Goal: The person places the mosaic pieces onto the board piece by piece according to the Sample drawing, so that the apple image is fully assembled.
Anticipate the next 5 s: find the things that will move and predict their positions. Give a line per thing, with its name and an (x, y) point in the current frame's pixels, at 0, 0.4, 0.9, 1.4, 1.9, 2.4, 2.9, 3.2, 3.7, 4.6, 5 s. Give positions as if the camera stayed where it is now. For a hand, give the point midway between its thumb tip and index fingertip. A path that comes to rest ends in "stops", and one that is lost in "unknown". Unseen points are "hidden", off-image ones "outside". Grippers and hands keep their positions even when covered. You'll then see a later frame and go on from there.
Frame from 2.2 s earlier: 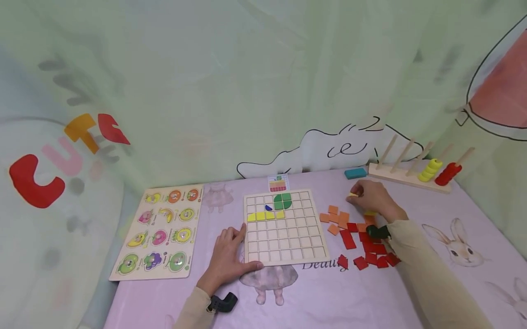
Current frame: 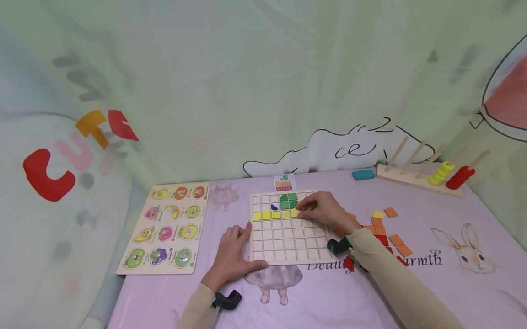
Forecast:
yellow quarter-circle tile: (378, 215) (378, 215) (378, 215) (373, 212) (367, 210) (359, 207) (344, 194) (327, 194) (308, 209) (304, 213) (305, 212)
right hand: (310, 212) (310, 212) (312, 212) (368, 204) (377, 212) (369, 210) (355, 195) (339, 194) (318, 209) (317, 213) (331, 207)

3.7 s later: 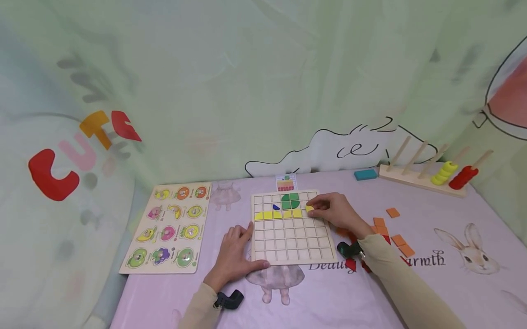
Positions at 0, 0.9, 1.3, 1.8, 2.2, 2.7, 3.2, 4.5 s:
orange square tile: (353, 218) (353, 218) (353, 218) (353, 218) (352, 217) (330, 208) (312, 221) (309, 221)
right hand: (320, 209) (319, 213) (333, 207) (362, 215) (361, 214) (342, 207) (325, 220) (354, 208)

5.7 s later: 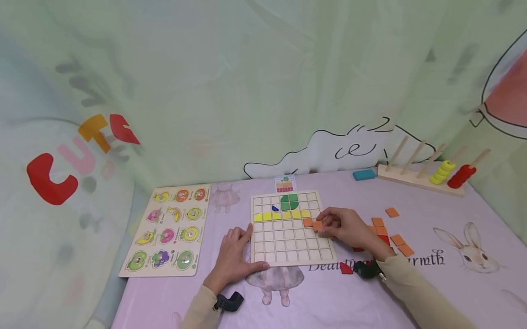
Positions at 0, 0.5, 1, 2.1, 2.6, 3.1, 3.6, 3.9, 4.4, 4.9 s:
orange square tile: hidden hidden hidden (339, 208) (303, 217) (298, 222) stops
right hand: (330, 225) (325, 231) (336, 220) (347, 207) (316, 218) (310, 222) (313, 221) (338, 215) (349, 233) (348, 233)

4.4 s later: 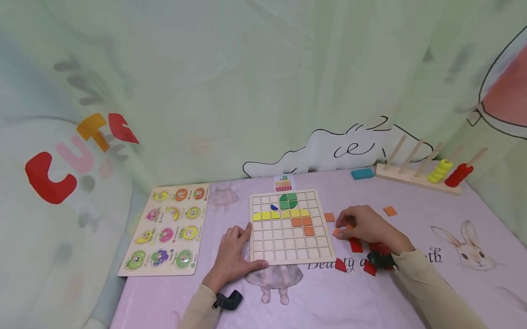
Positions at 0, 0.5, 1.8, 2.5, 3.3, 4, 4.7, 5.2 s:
orange square tile: (338, 233) (337, 231) (299, 231) stops
orange square tile: (329, 217) (329, 217) hidden hidden hidden (329, 216) (310, 209) (294, 212)
right hand: (348, 232) (347, 231) (313, 231) (311, 231) (313, 221) (339, 216) (321, 208) (306, 212)

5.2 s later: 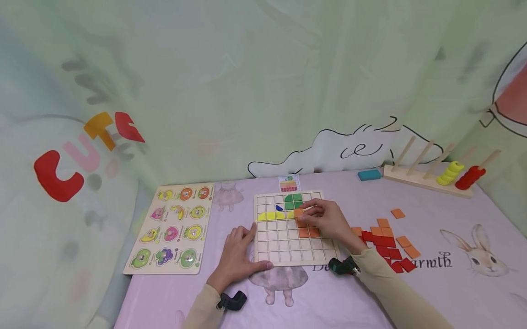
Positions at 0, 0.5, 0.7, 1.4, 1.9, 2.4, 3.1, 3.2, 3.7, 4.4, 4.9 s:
orange square tile: (299, 213) (293, 222) stops
orange square tile: (357, 230) (357, 230) (357, 230) (357, 230) (357, 230) (356, 231) (327, 211) (321, 210) (292, 230) stops
right hand: (312, 213) (305, 221) (304, 223) (305, 222) (360, 225) (365, 230) (336, 208) (330, 209) (304, 231) (304, 234) (309, 231)

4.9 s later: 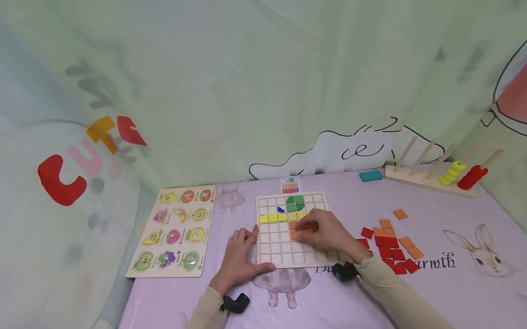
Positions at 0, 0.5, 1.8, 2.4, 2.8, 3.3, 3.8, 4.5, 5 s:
orange square tile: (385, 223) (385, 223) (329, 211) (286, 225) stops
right hand: (311, 232) (383, 225) (342, 210) (300, 225) (298, 226) (296, 226) (329, 217) (395, 232) (382, 228)

